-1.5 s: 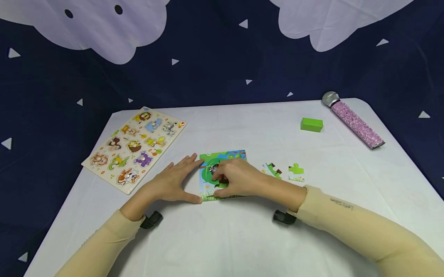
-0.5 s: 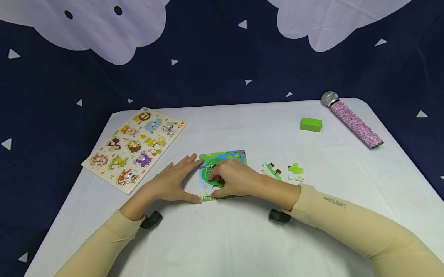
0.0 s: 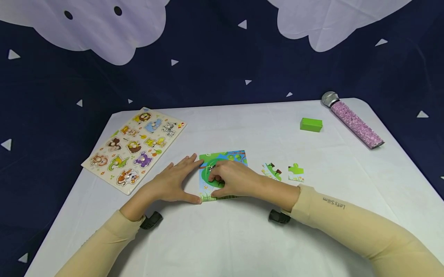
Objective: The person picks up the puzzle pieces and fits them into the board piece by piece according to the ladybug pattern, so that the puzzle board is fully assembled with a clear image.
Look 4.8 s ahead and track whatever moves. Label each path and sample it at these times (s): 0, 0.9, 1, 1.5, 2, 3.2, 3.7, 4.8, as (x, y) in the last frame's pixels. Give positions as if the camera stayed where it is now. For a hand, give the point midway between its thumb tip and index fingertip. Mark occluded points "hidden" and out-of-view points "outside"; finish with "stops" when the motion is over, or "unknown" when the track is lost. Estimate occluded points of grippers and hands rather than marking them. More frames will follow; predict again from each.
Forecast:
right hand: (212, 191) (228, 175) (233, 172) (263, 165) (266, 171) (267, 174) stops

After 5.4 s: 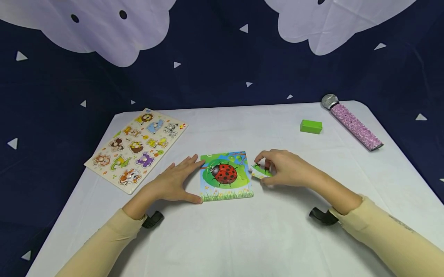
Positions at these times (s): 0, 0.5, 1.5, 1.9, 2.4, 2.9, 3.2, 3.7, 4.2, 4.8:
green puzzle piece with ladybug legs: (261, 172) (246, 175) (228, 186) stops
right hand: (260, 173) (247, 175) (229, 188) (228, 190) (227, 191) (227, 191) (226, 192) (226, 191) (226, 190) (248, 175)

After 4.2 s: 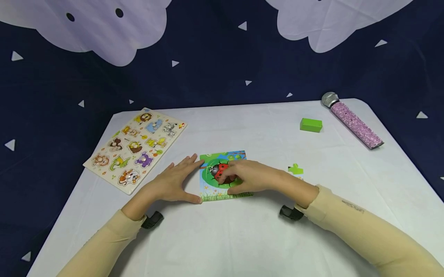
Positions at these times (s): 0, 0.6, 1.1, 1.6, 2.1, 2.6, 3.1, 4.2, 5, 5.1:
lime green and white corner puzzle piece: (296, 171) (296, 171) (296, 171) (296, 171) (296, 171) (296, 173) (296, 173) (272, 170) (245, 181) (243, 183)
right hand: (226, 190) (247, 174) (269, 169) (290, 171) (294, 174) (295, 176) (296, 176) (274, 172) (248, 183) (246, 185)

